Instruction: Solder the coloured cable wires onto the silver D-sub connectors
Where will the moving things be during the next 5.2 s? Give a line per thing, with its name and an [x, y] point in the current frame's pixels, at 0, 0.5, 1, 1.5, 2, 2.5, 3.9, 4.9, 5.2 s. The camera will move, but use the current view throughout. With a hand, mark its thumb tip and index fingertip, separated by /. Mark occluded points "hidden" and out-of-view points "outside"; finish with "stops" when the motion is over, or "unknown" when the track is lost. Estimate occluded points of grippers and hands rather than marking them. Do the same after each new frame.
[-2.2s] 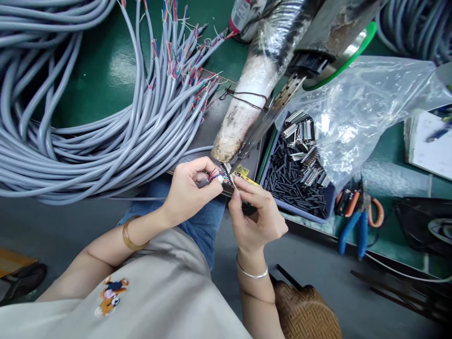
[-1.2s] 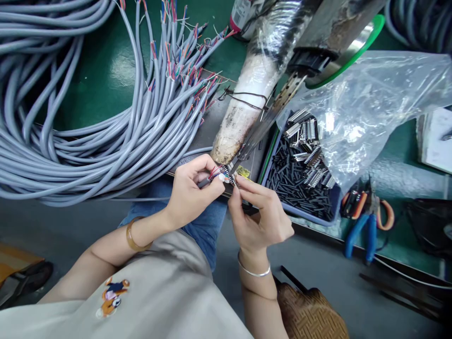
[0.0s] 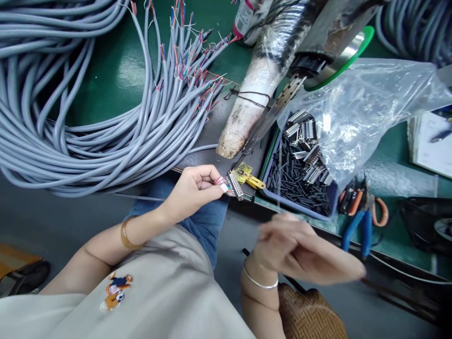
grey cable with coloured wires: [218, 184] [207, 210] [210, 217] [214, 198] [212, 192] [214, 181] [217, 168] [219, 172] [218, 174]
silver D-sub connector: [235, 186] [235, 214] [232, 213] [227, 196] [229, 192] [229, 177] [233, 169] stops
solder wire: [280, 179] [259, 194] [264, 182] [269, 193] [258, 178] [256, 170] hidden hidden hidden
left hand: [232, 194]/[221, 189] [221, 218]/[214, 198] [220, 220]/[220, 222] [224, 207]/[214, 203] [222, 199]/[210, 196] [228, 184]/[213, 184] [232, 174]/[218, 173] [233, 179]/[222, 180] [230, 178]/[222, 181]
right hand: [276, 226]/[264, 231] [225, 217]/[229, 225] [240, 206]/[241, 211] [240, 216]/[236, 209] [230, 207]/[232, 211] [231, 196]/[233, 201] [234, 186]/[238, 190] stops

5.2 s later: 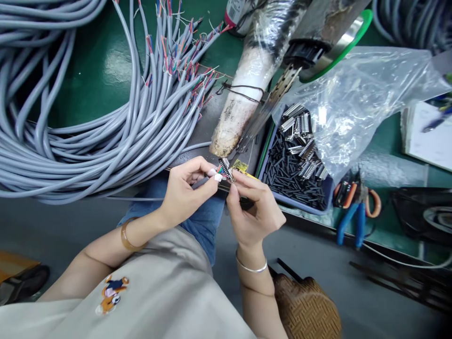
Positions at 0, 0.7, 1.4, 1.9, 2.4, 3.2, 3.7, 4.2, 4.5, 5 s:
grey cable with coloured wires: [212, 174] [214, 170] [213, 171] [209, 192] [211, 173] [212, 182] [218, 219] [191, 210] [212, 228] [190, 191]
silver D-sub connector: [227, 170] [227, 168] [227, 169] [232, 180] [226, 169] [230, 174] [235, 200] [204, 195] [230, 218] [197, 184]
solder wire: hidden hidden hidden [262, 149] [256, 153] [255, 151] [256, 154] [245, 190] [300, 183] [280, 146]
left hand: [224, 178]/[216, 181] [221, 172]/[215, 178] [222, 173]/[215, 178] [226, 195]/[218, 195] [223, 176]/[213, 177] [225, 183]/[215, 185] [226, 221]/[217, 221] [197, 215]/[191, 212] [210, 239]/[224, 238] [203, 199]/[200, 198]
right hand: [230, 186]/[230, 190] [227, 183]/[230, 184] [227, 185]/[229, 189] [231, 191]/[234, 194] [228, 181]/[228, 188] [235, 185]/[239, 186] [237, 200]/[240, 203] [198, 223]/[203, 227] [294, 198]/[285, 202] [298, 169]/[296, 173]

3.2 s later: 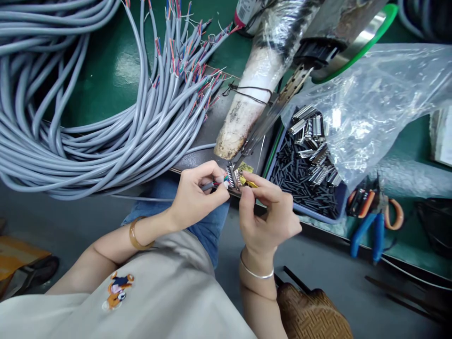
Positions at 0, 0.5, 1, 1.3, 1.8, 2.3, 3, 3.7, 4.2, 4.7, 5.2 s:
grey cable with coloured wires: [215, 185] [220, 222] [193, 212] [214, 231] [193, 192] [209, 204] [208, 217] [203, 213] [205, 198] [208, 196] [211, 181]
silver D-sub connector: [234, 177] [239, 204] [207, 198] [233, 223] [201, 186] [215, 192] [227, 192] [230, 202] [223, 186] [223, 185] [226, 174]
solder wire: [261, 154] [262, 157] [249, 194] [309, 189] [288, 149] [251, 174] [261, 173] [259, 171] [253, 168] stops
black heat-shrink sleeve: hidden hidden hidden hidden [309, 173] [234, 206] [233, 223] hidden hidden hidden hidden
left hand: [229, 186]/[219, 188] [228, 225]/[219, 224] [199, 217]/[193, 214] [211, 242]/[226, 242] [206, 201]/[202, 200] [221, 212]/[217, 211] [226, 225]/[232, 218] [224, 218]/[213, 215] [221, 206]/[213, 203] [222, 203]/[211, 202] [226, 187]/[210, 184]
right hand: [239, 188]/[243, 190] [241, 204]/[244, 207] [200, 225]/[205, 230] [302, 205]/[292, 208] [307, 175]/[306, 178] [243, 205]/[237, 206] [248, 205]/[250, 189] [233, 210]/[231, 194] [235, 204]/[238, 206] [233, 197]/[234, 198] [259, 198]/[266, 195]

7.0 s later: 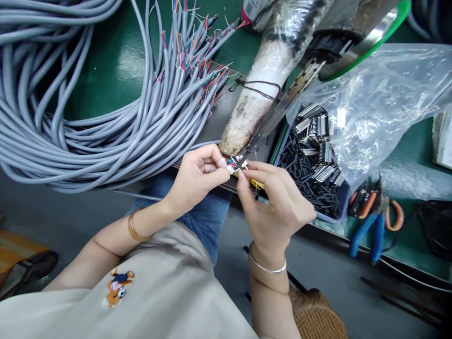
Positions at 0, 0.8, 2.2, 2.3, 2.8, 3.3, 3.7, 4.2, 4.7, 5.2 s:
grey cable with coloured wires: [222, 166] [217, 183] hidden hidden hidden hidden hidden hidden hidden hidden
silver D-sub connector: [239, 163] [233, 173] hidden hidden hidden hidden hidden hidden hidden hidden
solder wire: [256, 155] [254, 162] [334, 241] [326, 233] [273, 165] [264, 157] [261, 159] [260, 160] [263, 157] [259, 160]
grey cable with coloured wires: hidden hidden [186, 158] [199, 180] [223, 197] [220, 196] [218, 196] [217, 195] [218, 197] [214, 194]
left hand: [241, 173]/[221, 170] [231, 188]/[218, 187] [185, 167]/[186, 158] [200, 195]/[199, 178] [236, 210]/[222, 202] [235, 215]/[220, 199] [232, 213]/[221, 198] [232, 206]/[219, 185] [225, 205]/[228, 171] [228, 201]/[219, 201]
right hand: [242, 174]/[238, 176] [238, 186]/[238, 190] [336, 280]/[306, 249] [358, 295]/[316, 247] [234, 198]/[231, 197] [233, 195]/[230, 198] [232, 196]/[226, 195] [230, 195]/[227, 196] [229, 197]/[227, 201] [227, 198]/[220, 200]

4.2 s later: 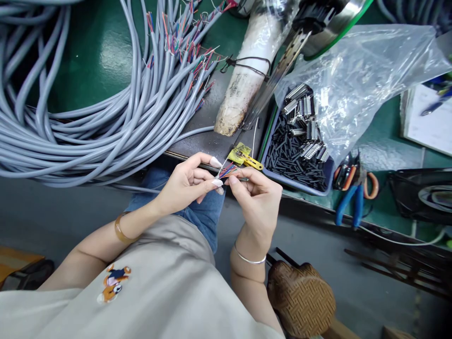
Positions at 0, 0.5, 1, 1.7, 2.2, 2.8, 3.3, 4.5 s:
grey cable with coloured wires: [215, 178] [217, 180] [213, 176] [217, 179] [219, 180] [220, 184] [220, 183] [223, 186]
left hand: [231, 185]/[217, 168] [224, 186]/[225, 155] [228, 179]/[218, 183] [231, 184]/[218, 182] [231, 186]/[220, 183] [230, 190]/[224, 187] [230, 189]/[222, 186] [230, 192]/[226, 190]

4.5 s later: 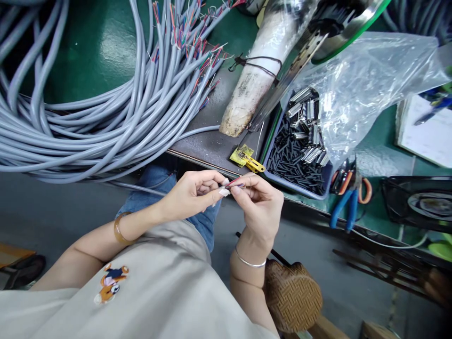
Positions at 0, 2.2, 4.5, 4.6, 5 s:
solder wire: [259, 139] hidden hidden hidden [273, 162]
grey cable with coloured wires: [225, 187] [251, 282] [180, 189] [190, 187] [221, 179]
left hand: [233, 194]/[228, 191] [243, 271]/[236, 286] [183, 187]/[176, 194] [198, 185]/[189, 190] [231, 185]/[230, 189]

